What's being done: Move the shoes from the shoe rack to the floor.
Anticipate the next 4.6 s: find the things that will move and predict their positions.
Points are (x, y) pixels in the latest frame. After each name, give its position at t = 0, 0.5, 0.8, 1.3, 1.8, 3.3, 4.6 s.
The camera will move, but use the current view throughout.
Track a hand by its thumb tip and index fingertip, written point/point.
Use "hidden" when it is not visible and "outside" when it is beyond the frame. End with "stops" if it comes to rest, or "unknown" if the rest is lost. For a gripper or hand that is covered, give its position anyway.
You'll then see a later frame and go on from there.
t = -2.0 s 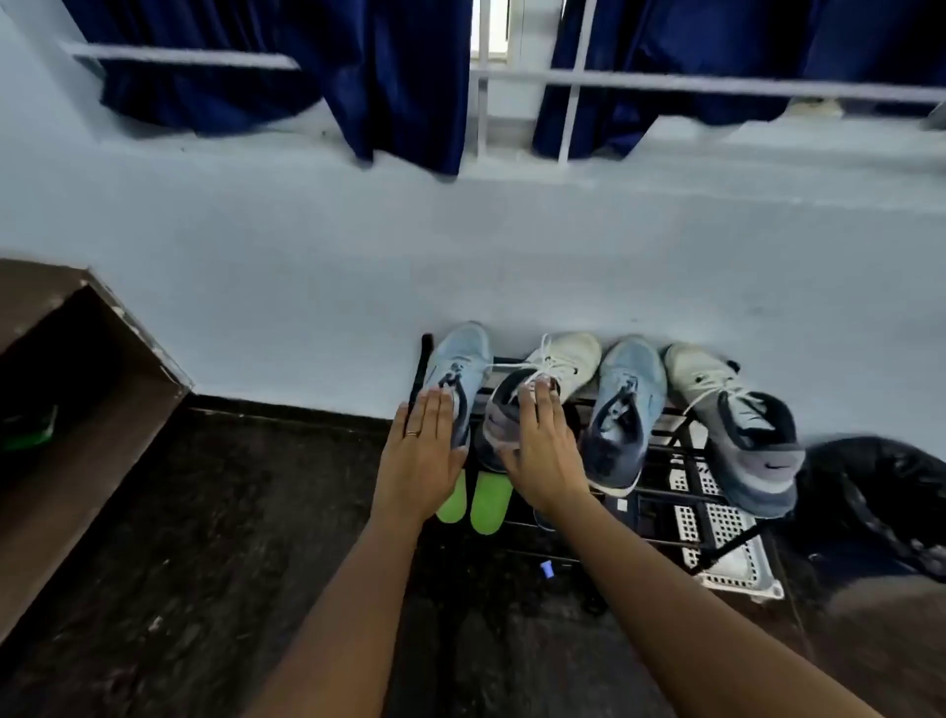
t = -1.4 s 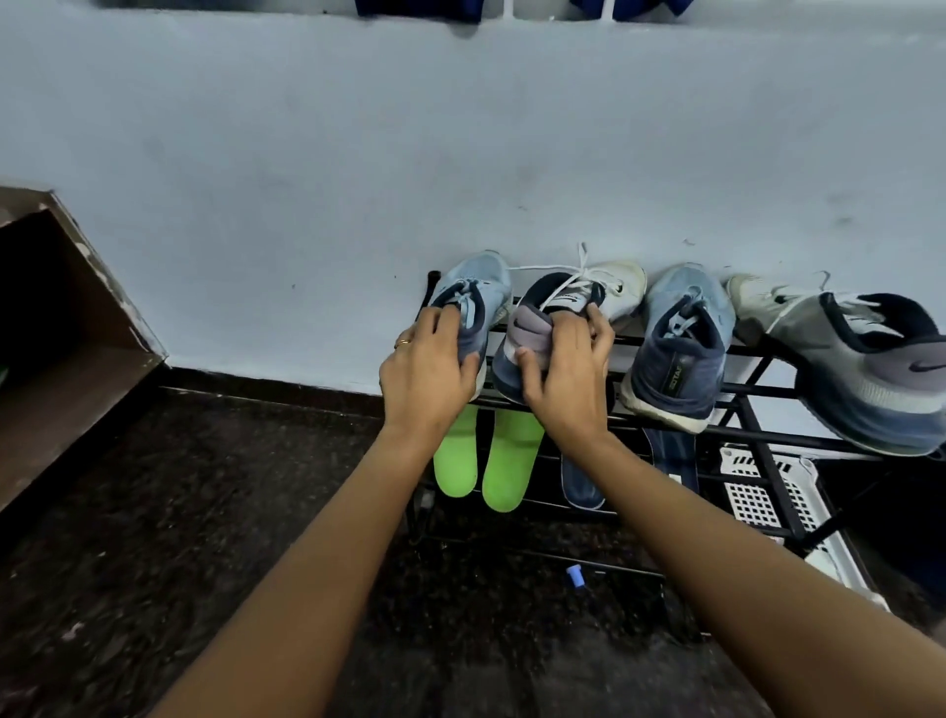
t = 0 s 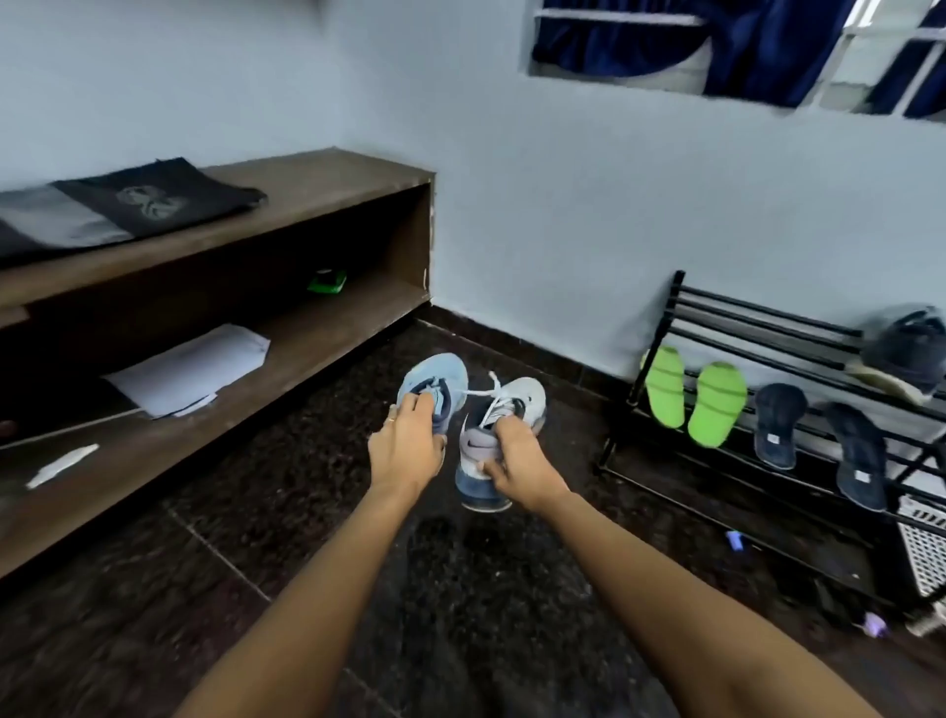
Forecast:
light blue sneaker: (432, 394) (390, 452) (384, 482) stops
white and grey sneaker: (498, 434) (436, 474) (434, 493) (450, 487) stops
light blue sneaker: (902, 352) (902, 352) (902, 352) (902, 352) (902, 352) (932, 352) (784, 314)
white and grey sneaker: outside outside outside outside outside outside (889, 312)
left hand: (443, 432)/(428, 410) (394, 495)/(382, 477) (384, 535)/(376, 516) (425, 476)/(417, 463) (602, 389)/(596, 375) outside (817, 351)/(805, 320)
right hand: (488, 458)/(494, 439) (430, 504)/(425, 484) (434, 531)/(423, 516) (479, 486)/(472, 468) (668, 398)/(673, 375) outside (873, 357)/(940, 342)

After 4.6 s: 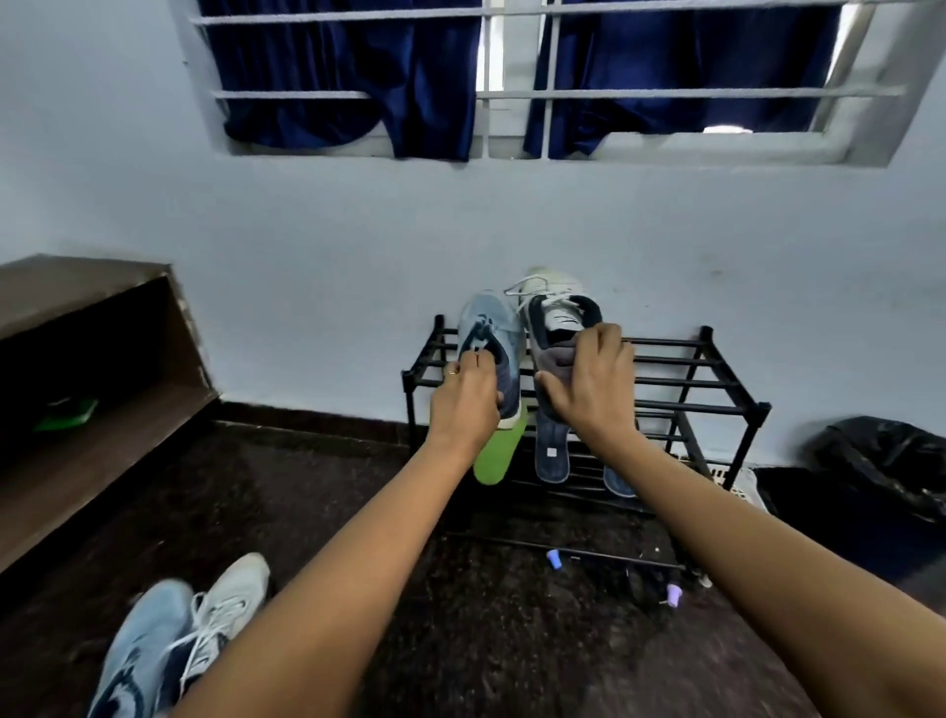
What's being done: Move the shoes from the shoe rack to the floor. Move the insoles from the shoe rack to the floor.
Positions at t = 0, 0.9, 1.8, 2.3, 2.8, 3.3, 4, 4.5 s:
light blue sneaker: (489, 348) (305, 546) (289, 616) (277, 603) (279, 614) stops
white and grey sneaker: (560, 329) (353, 528) (342, 601) (331, 590) (366, 584) stops
green insole: (450, 425) (450, 425) (450, 425) (450, 425) (450, 425) (448, 430) (420, 579) (410, 613)
green insole: (498, 449) (498, 449) (498, 449) (498, 449) (498, 449) (497, 436) (489, 560) (456, 606)
left hand: (497, 386)/(483, 358) (314, 601)/(301, 574) (289, 680)/(278, 651) (270, 713)/(264, 679) (385, 558)/(385, 553) (453, 462)/(458, 477) (422, 678)/(430, 667) (418, 703)/(425, 698)
right hand: (544, 378)/(585, 352) (353, 613)/(384, 568) (340, 692)/(353, 653) (331, 655)/(325, 630) (456, 511)/(456, 535) (489, 475)/(483, 488) (489, 654)/(481, 665) (463, 690)/(459, 706)

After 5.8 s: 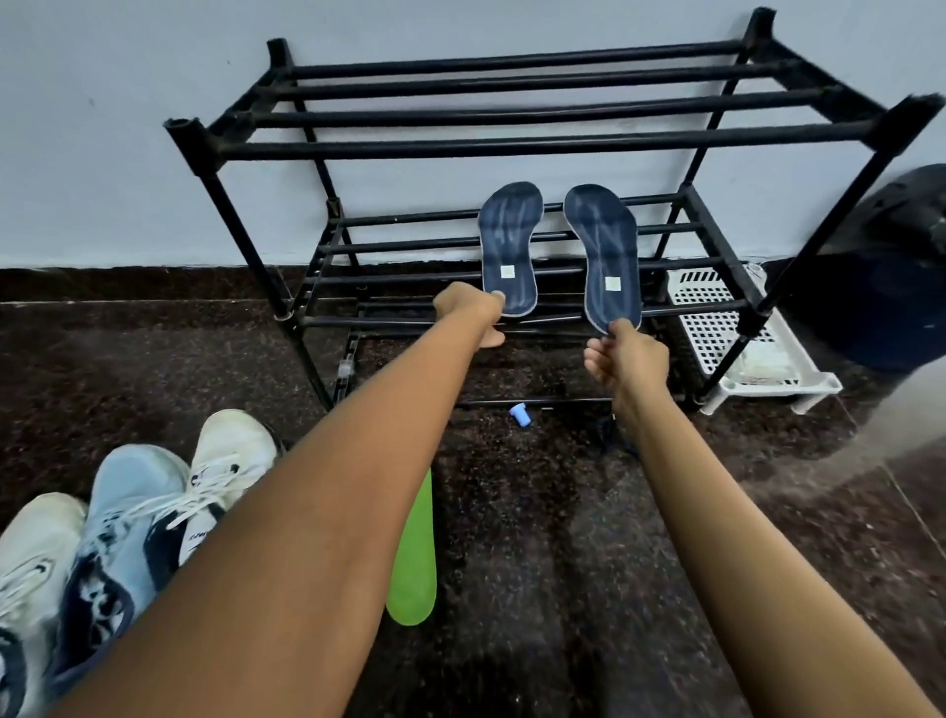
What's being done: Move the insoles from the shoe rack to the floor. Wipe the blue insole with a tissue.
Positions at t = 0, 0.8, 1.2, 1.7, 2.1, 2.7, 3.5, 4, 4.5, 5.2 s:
dark blue insole: (510, 249) (493, 347) (455, 472) (436, 498) (454, 513) (468, 506) (467, 496) (474, 505) stops
dark blue insole: (606, 256) (578, 342) (539, 512) (503, 505) (549, 508) (526, 503) stops
small blue cap: (520, 415) (520, 415) (520, 415) (520, 415) (520, 415) (520, 415) (520, 415) (571, 447) (606, 452) (606, 452)
white plastic basket tray: (746, 335) (746, 335) (746, 335) (746, 335) (746, 335) (746, 335) (746, 335) (746, 335) (746, 335) (793, 378)
left hand: (505, 292)/(478, 305) (497, 396)/(509, 405) (464, 541)/(445, 494) (453, 549)/(424, 507) (468, 553)/(441, 512) (478, 555)/(472, 526) (492, 571)/(453, 518) (527, 573)/(499, 525) (552, 583)/(532, 539) (560, 583)/(542, 537)
right hand: (608, 327)/(601, 337) (579, 418)/(573, 405) (555, 575)/(548, 515) (526, 569)/(511, 514) (562, 568)/(558, 513) (547, 568)/(545, 518) (595, 482)/(595, 453) (574, 442)/(586, 439) (665, 433)/(678, 428) (791, 449)/(794, 449)

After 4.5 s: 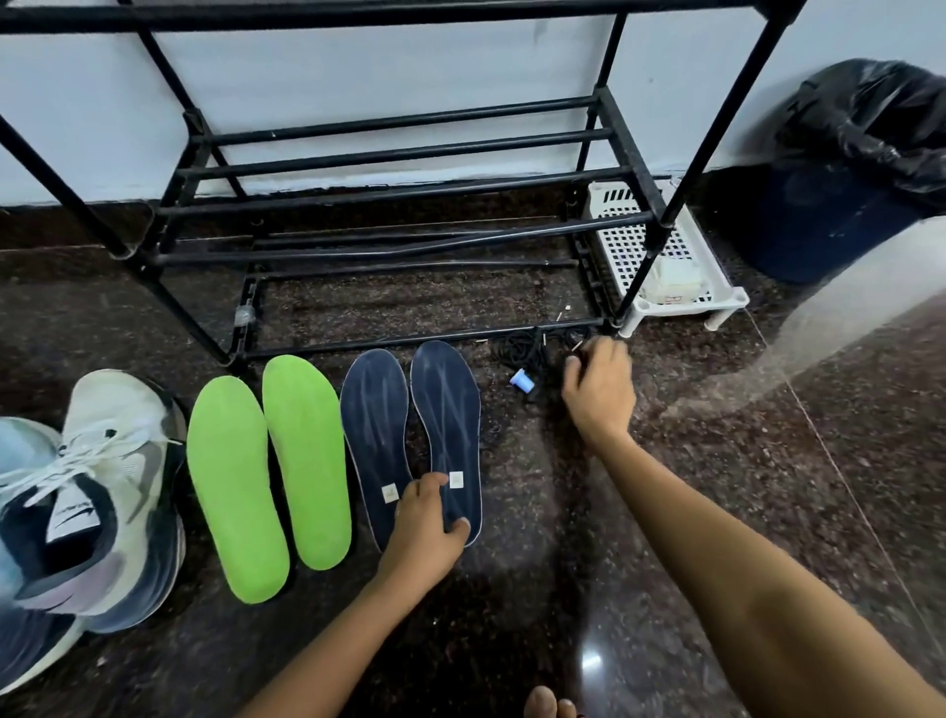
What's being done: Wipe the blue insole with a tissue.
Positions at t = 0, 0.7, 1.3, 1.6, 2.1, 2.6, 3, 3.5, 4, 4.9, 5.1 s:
dark blue insole: (448, 437) (448, 437) (448, 437) (448, 437) (448, 437) (448, 437) (448, 437) (440, 440) (389, 382) hidden hidden
white plastic basket tray: (661, 255) (709, 293) (758, 495) (793, 489) stops
white tissue: (674, 280) (674, 280) (674, 280) (674, 280) (753, 514) (553, 439) (464, 490) (463, 482) (434, 432) (159, 29) outside
left hand: (464, 512)/(446, 472) (470, 512)/(453, 470) (490, 531)/(473, 485) (481, 534)/(462, 488) (466, 531)/(447, 487) (428, 482)/(424, 468) (401, 489)/(402, 479) (376, 484)/(377, 474) (285, 385)/(360, 411) unknown
right hand: (577, 357)/(590, 351) (696, 363)/(700, 363) (690, 551)/(689, 549) (735, 531)/(735, 535) (796, 524)/(797, 538) (567, 443)/(546, 430) (445, 503)/(448, 492) (467, 489)/(467, 494) (418, 447)/(424, 454) unknown

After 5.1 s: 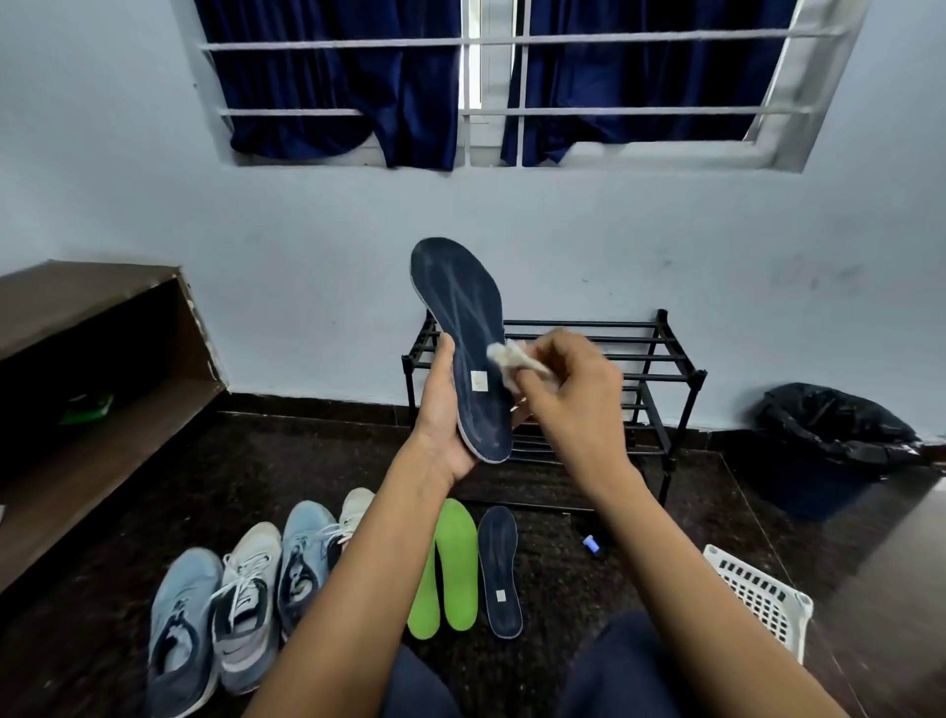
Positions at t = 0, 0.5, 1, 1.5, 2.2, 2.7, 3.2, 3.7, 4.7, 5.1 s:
dark blue insole: (467, 345) (419, 381) (426, 404) (425, 401) (405, 403) (413, 407) (407, 401) (403, 400) (452, 407) (467, 413)
white tissue: (514, 363) (415, 449) (412, 442) (419, 439) (412, 467) (418, 465) (414, 465) (401, 457) (451, 456) (478, 426)
left hand: (458, 326)/(521, 347) (396, 366)/(472, 372) (404, 378)/(470, 399) (400, 373)/(473, 393) (390, 376)/(448, 392) (400, 382)/(452, 396) (389, 378)/(443, 389) (382, 374)/(438, 385) (444, 381)/(507, 399) (457, 383)/(518, 397)
right hand: (517, 366)/(526, 366) (430, 475)/(413, 453) (429, 456)/(412, 441) (433, 452)/(421, 441) (430, 475)/(414, 465) (437, 473)/(420, 464) (433, 471)/(415, 464) (416, 465)/(399, 458) (461, 470)/(451, 456) (489, 437)/(479, 428)

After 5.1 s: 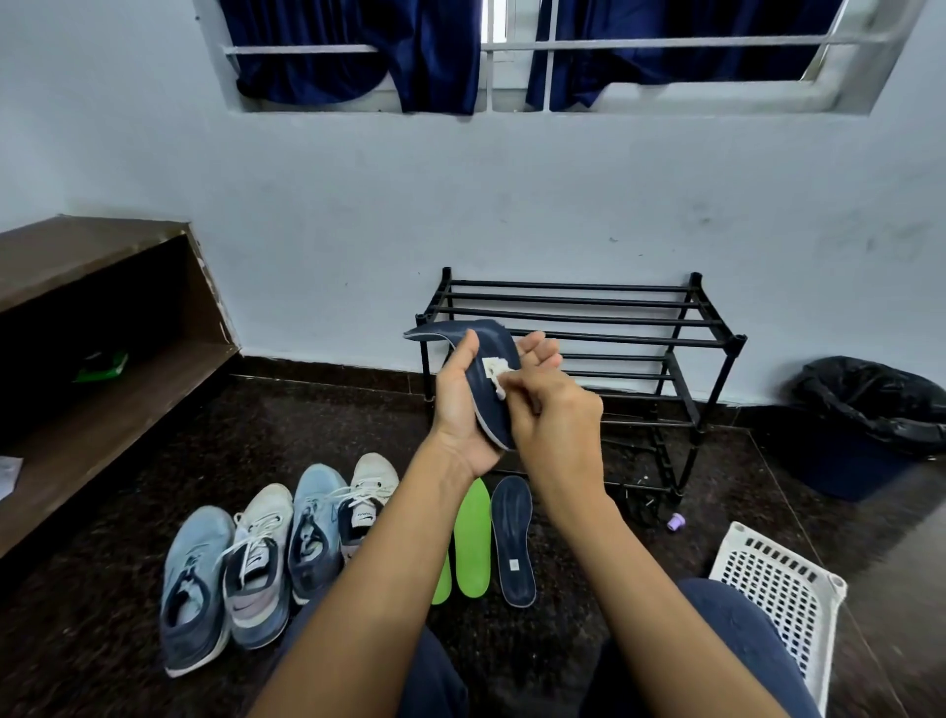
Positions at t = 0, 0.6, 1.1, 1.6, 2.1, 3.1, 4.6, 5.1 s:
dark blue insole: (486, 367) (465, 362) (447, 352) (447, 354) (439, 350) (410, 355) stops
white tissue: (500, 376) (452, 377) (439, 370) (441, 381) (428, 390) (405, 418) (423, 421) (433, 424)
left hand: (477, 329)/(544, 347) (454, 326)/(523, 345) (432, 313)/(499, 336) (435, 319)/(500, 341) (419, 310)/(496, 334) (395, 317)/(470, 331) (395, 318)/(465, 328) (400, 326)/(470, 333)
right hand: (512, 388)/(500, 378) (470, 392)/(454, 378) (458, 384)/(440, 370) (453, 391)/(438, 376) (441, 399)/(428, 383) (411, 428)/(400, 416) (438, 429)/(423, 418) (443, 436)/(430, 425)

